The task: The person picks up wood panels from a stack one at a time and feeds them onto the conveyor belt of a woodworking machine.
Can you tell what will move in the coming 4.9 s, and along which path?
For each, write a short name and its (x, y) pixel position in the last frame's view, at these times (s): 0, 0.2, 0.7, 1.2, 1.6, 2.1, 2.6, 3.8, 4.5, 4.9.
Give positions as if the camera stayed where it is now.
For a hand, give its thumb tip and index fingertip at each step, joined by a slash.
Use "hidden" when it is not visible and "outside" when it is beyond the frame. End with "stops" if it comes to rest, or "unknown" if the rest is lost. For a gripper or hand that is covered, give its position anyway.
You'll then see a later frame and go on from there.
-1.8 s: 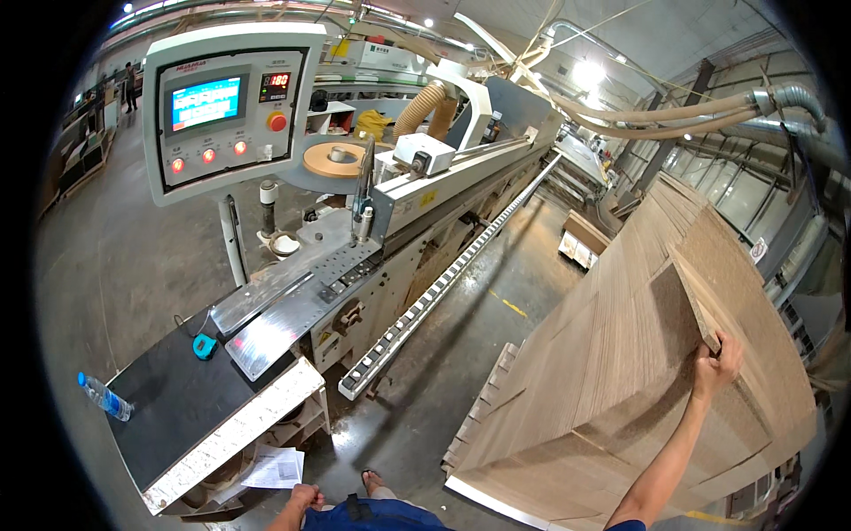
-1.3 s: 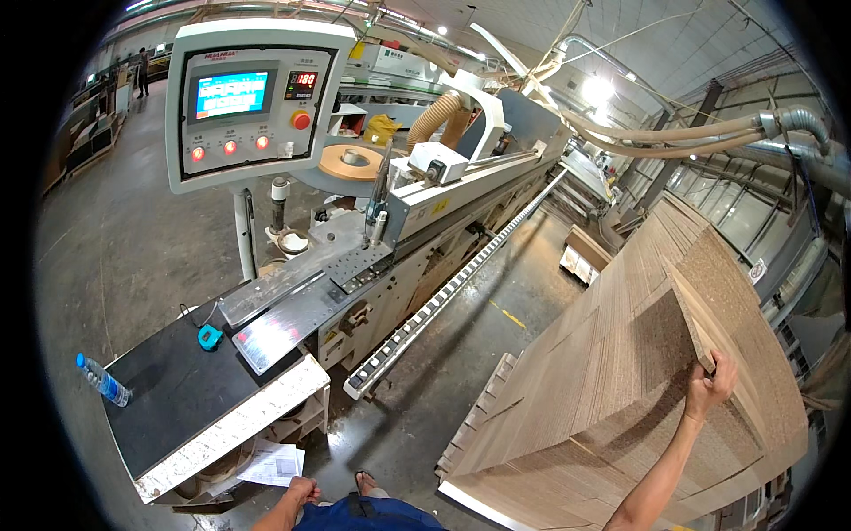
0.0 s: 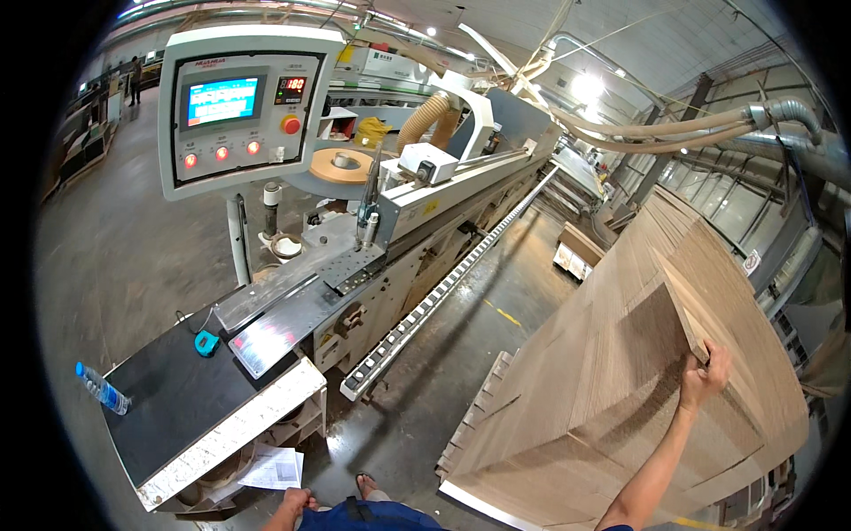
light wood-grain panel: (686, 308) (685, 310) (687, 308) (687, 310) (685, 309) (688, 310) (679, 345) (579, 388) (581, 401) (564, 397)
left hand: (310, 494)/(310, 496) (310, 493)/(309, 496) (309, 493)/(310, 497) (338, 503)/(340, 504) (342, 518)/(352, 511) (362, 484)/(363, 486) (624, 343)/(644, 355) (473, 394)/(506, 378) (438, 402)/(461, 380) (398, 388)/(411, 385)
right hand: (701, 357)/(708, 344) (701, 356)/(709, 345) (701, 349)/(709, 344) (701, 350)/(708, 343) (701, 355)/(709, 344) (702, 360)/(709, 351) (693, 437)/(714, 427) (658, 498)/(660, 464) (658, 475)/(658, 451) (630, 477)/(630, 448)

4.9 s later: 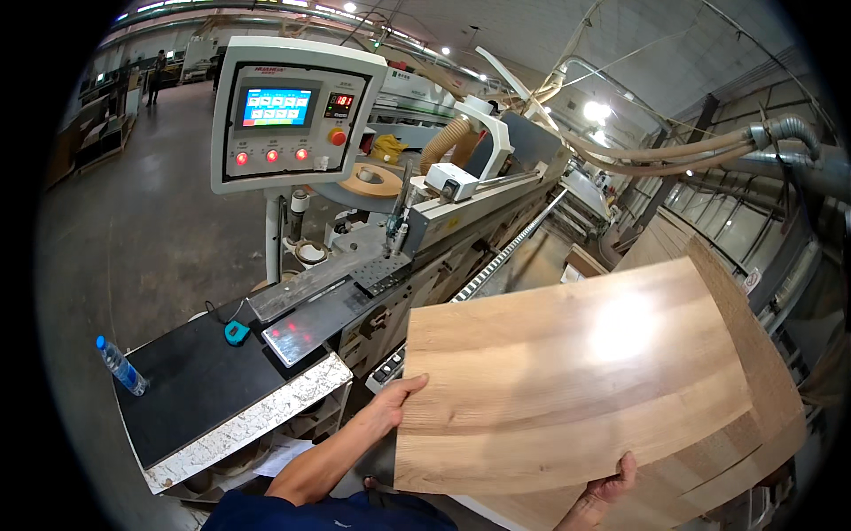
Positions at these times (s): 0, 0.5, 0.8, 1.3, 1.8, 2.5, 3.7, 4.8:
light wood-grain panel: (574, 385) (444, 383) (378, 401) (327, 411) (310, 406) stops
left hand: (426, 378)/(436, 377) (301, 393)/(306, 384) (252, 436)/(252, 425) (219, 471)/(217, 463) (206, 481)/(203, 470) (199, 475)/(207, 485) stops
right hand: (635, 458)/(633, 434) (552, 431)/(540, 415) (485, 429)/(469, 419) (437, 414)/(417, 407) (405, 407)/(384, 404) (398, 407)/(379, 406) (394, 413)/(380, 412) (394, 414)/(380, 413)

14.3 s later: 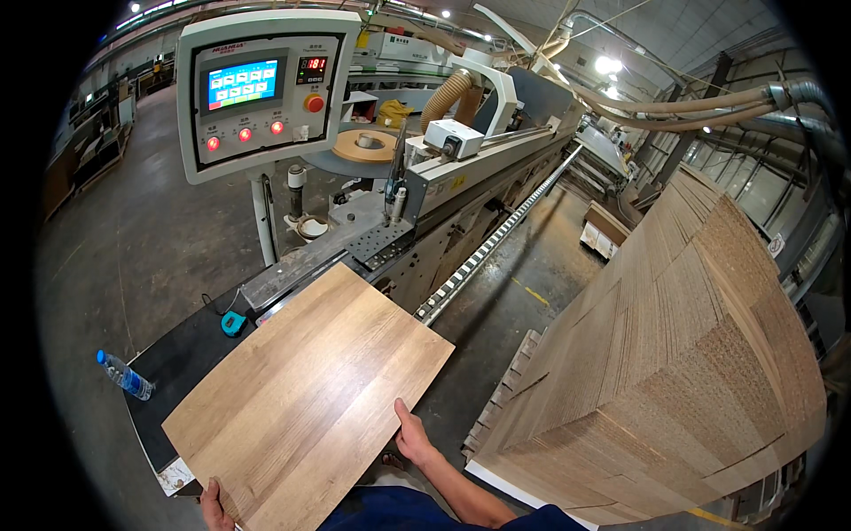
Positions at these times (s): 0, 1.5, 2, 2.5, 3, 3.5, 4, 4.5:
left hand: (211, 480)/(219, 480) (212, 480)/(221, 482) (213, 481)/(221, 482) (211, 484)/(220, 483) (229, 497)/(227, 488) (222, 480)/(222, 472) (223, 467)/(225, 457) (220, 462)/(225, 463)
right hand: (399, 404)/(386, 406) (400, 403)/(385, 406) (399, 404)/(385, 406) (398, 405)/(384, 408) (395, 404)/(389, 405) (390, 394)/(386, 395) stops

